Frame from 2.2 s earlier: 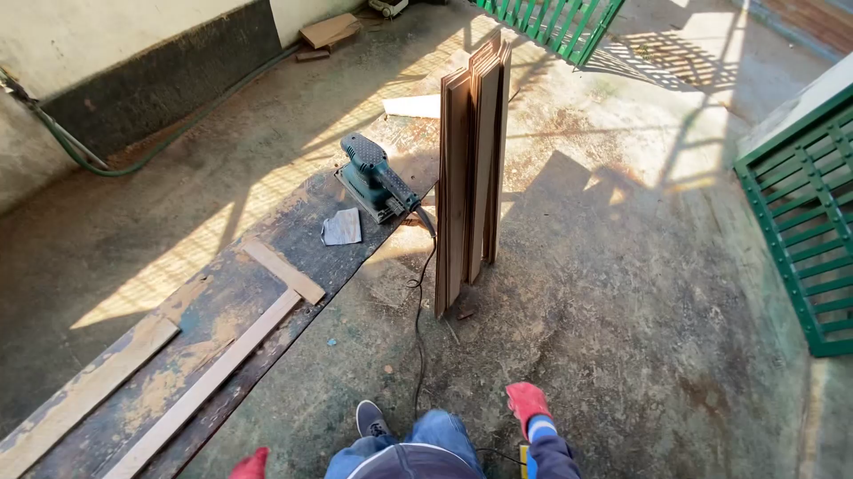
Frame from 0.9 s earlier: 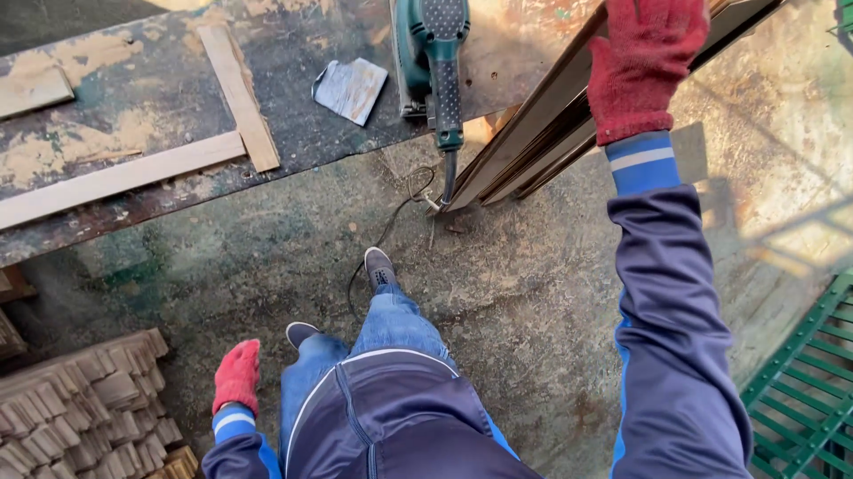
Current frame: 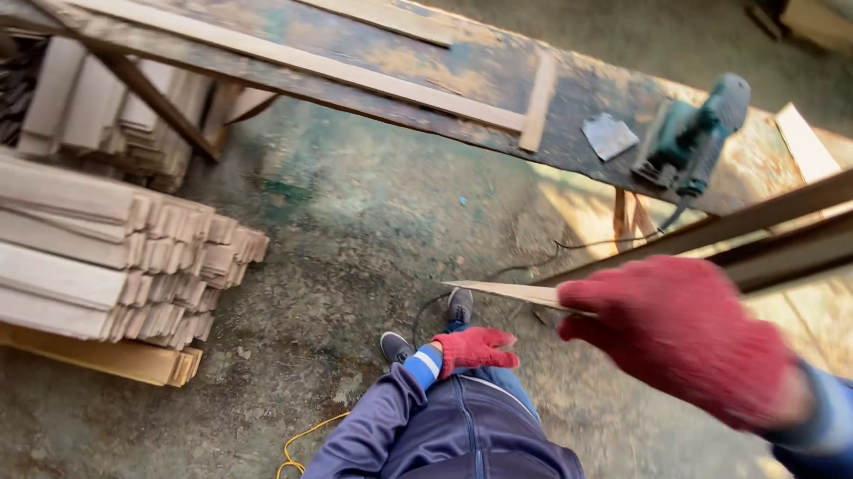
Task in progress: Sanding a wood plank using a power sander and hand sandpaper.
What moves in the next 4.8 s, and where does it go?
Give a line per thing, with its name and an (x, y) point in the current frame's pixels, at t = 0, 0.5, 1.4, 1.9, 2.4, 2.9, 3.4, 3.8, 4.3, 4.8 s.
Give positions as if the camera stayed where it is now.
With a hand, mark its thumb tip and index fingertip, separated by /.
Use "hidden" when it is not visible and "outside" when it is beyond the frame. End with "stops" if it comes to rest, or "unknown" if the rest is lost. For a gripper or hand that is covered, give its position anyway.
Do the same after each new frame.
long pale wood plank with a knot: (526, 294) (348, 138) (271, 24) (300, 28) (313, 47) (339, 51) (291, 103) stops
teal corded power sander: (693, 137) (693, 137) (693, 137) (693, 137) (693, 137) (755, 173) (747, 177) (719, 175) (419, 83) (403, 119)
left hand: (511, 358)/(509, 337) (326, 158)/(336, 148) (291, 75)/(292, 81) (315, 44)/(292, 16) (330, 74)/(309, 41) (373, 86)/(334, 60) (440, 130)/(417, 108) (470, 133)/(465, 128) (480, 107)/(488, 122) (460, 112)/(478, 129)
right hand: (582, 330)/(573, 305) (692, 167)/(690, 160) (528, 107)/(543, 105) (481, 99)/(508, 82) (461, 110)/(488, 86) (728, 210)/(763, 224) (716, 214)/(721, 220) (701, 220)/(700, 218) (468, 128)/(477, 127) (457, 151)/(459, 145)

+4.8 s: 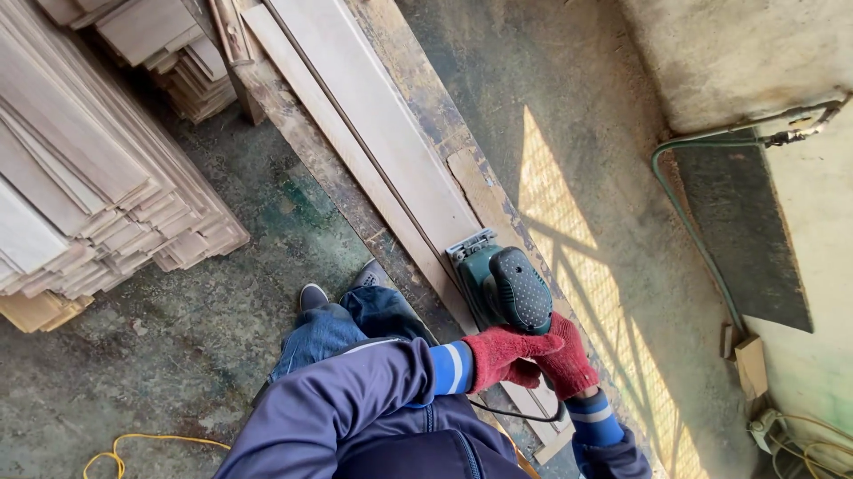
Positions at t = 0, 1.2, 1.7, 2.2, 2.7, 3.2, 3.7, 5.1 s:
teal corded power sander: (504, 286) (447, 207) (396, 131) (367, 93) (386, 155) (459, 206) (521, 261) (343, 117)
left hand: (563, 342)/(556, 340) (482, 219)/(471, 237) (418, 119)/(410, 158) (384, 88)/(378, 130) (408, 167)/(399, 199) (495, 223)/(480, 252) (558, 290)/(524, 314) (330, 115)/(328, 169)
right hand: (523, 340)/(526, 327) (455, 237)/(462, 223) (400, 137)/(407, 148) (380, 118)/(388, 126) (392, 184)/(399, 185) (463, 231)/(470, 240) (525, 296)/(536, 289) (350, 165)/(368, 150)

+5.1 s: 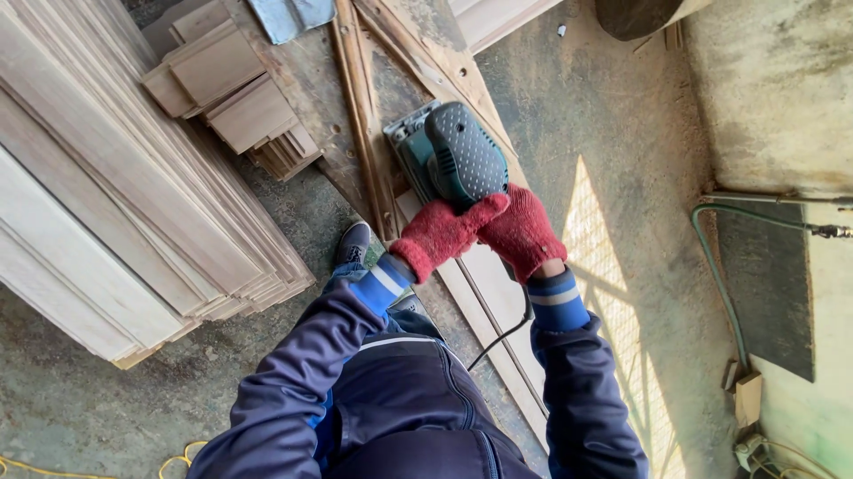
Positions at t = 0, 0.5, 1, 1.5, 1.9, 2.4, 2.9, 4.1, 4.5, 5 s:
teal corded power sander: (450, 154) (461, 181) (500, 252) (573, 327) (590, 361) (538, 314) (513, 233) (600, 416) (608, 408) (585, 350)
left hand: (500, 198)/(478, 239) (507, 231)/(490, 263) (545, 301)/(525, 327) (614, 377)/(584, 395) (651, 424)/(603, 416) (589, 363)/(554, 374) (549, 283)/(526, 311) outside/(604, 473) outside/(605, 465) (620, 401)/(583, 417)
right hand: (476, 222)/(487, 203) (481, 239)/(488, 239) (511, 307)/(522, 300) (581, 370)/(585, 375) (593, 411)/(602, 403) (548, 357)/(554, 345) (528, 280)/(528, 284) (609, 454)/(609, 453) (610, 444)/(616, 454) (595, 381)/(596, 385)

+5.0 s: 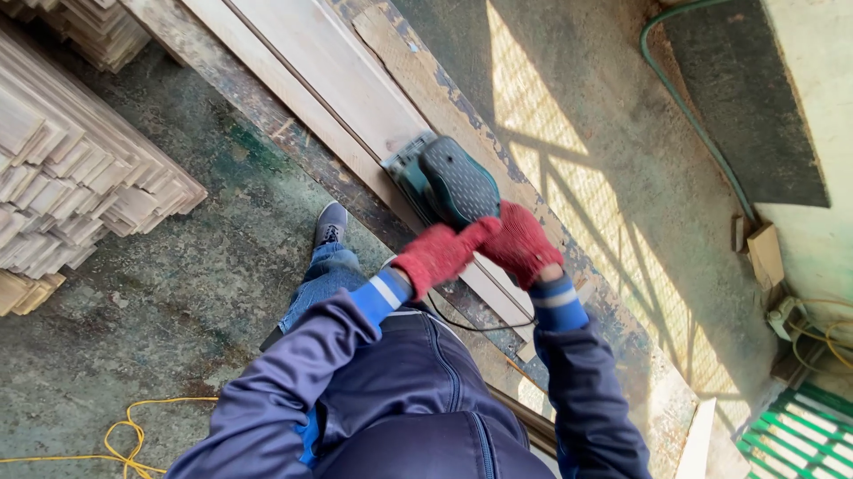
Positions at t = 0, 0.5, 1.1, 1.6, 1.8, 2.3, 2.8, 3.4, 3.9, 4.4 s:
teal corded power sander: (444, 182) (452, 176) (557, 276) (568, 278) (541, 244) (500, 219) (568, 287) (574, 285) (500, 201) (532, 262)
left hand: (491, 221)/(469, 261) (498, 219)/(482, 250) (609, 323)/(575, 345) (619, 319)/(581, 344) (587, 288)/(556, 311) (553, 260)/(533, 289) (616, 335)/(571, 360) (634, 314)/(582, 350) (549, 242)/(530, 272) (583, 309)/(546, 340)
right hand: (470, 216)/(485, 227) (476, 225)/(487, 229) (569, 322)/(578, 331) (578, 319)/(585, 323) (556, 284)/(561, 284) (525, 261)/(524, 257) (598, 336)/(597, 328) (585, 324)/(598, 328) (524, 243)/(532, 244) (554, 293)/(561, 298)

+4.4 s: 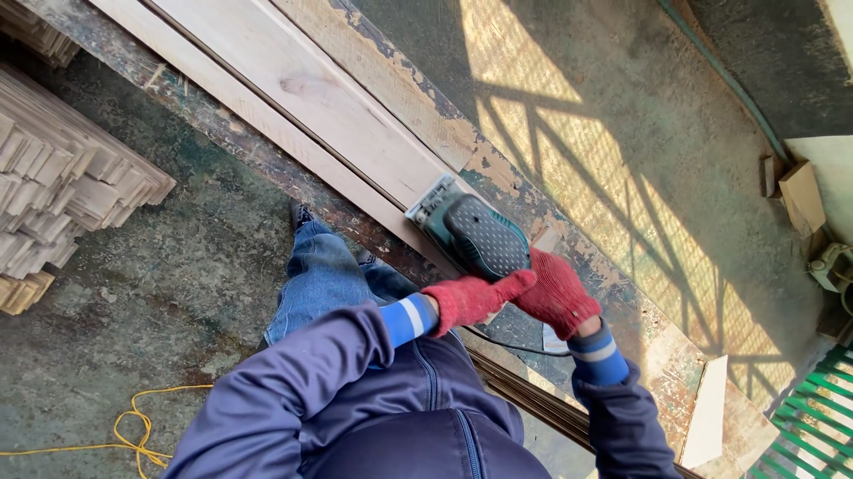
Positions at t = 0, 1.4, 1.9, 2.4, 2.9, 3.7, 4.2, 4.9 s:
teal corded power sander: (473, 233) (431, 207) (361, 165) (280, 149) (194, 125) outside outside outside
left hand: (527, 278)/(498, 315) (466, 232)/(474, 264) (406, 198)/(404, 241) (315, 174)/(325, 224) (235, 143)/(265, 196) (47, 1)/(110, 75) outside outside/(85, 53)
right hand: (496, 263)/(512, 267) (462, 255)/(474, 242) (391, 243)/(412, 227) (331, 209)/(349, 211) (259, 179)/(283, 175) (117, 64)/(147, 45) outside (55, 42)/(110, 48)

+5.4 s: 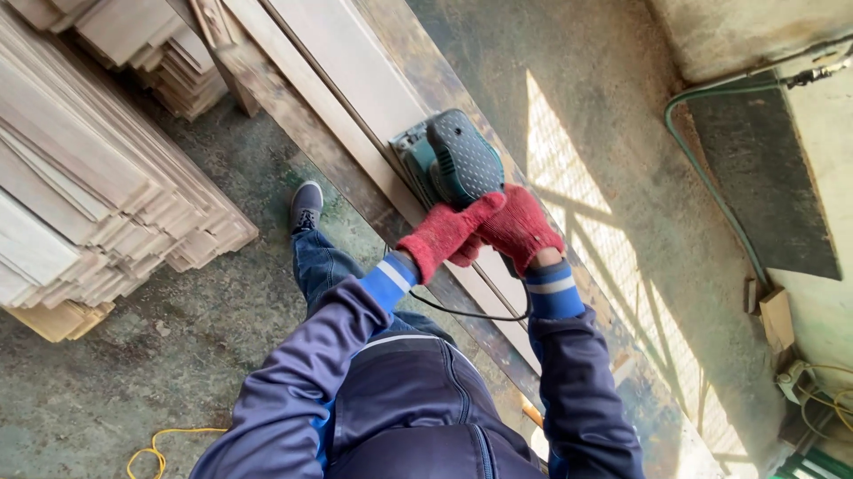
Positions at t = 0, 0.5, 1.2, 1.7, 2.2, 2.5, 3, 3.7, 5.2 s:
teal corded power sander: (450, 161) (564, 234) (533, 177) (512, 125) (579, 267) (615, 326) (624, 331) (588, 304) (703, 440)
left hand: (499, 196)/(486, 233) (612, 274)/(577, 303) (573, 226)/(540, 251) (540, 162)/(520, 195) (606, 312)/(584, 335) (649, 376)/(618, 389) (663, 381)/(614, 393) (613, 342)/(585, 342) (634, 336)/(624, 344)
right hand: (472, 210)/(484, 215) (582, 275)/(584, 283) (553, 217)/(554, 230) (522, 176)/(518, 189) (588, 309)/(585, 303) (646, 374)/(629, 365) (647, 376)/(637, 375) (595, 338)/(587, 331) (682, 455)/(678, 472)

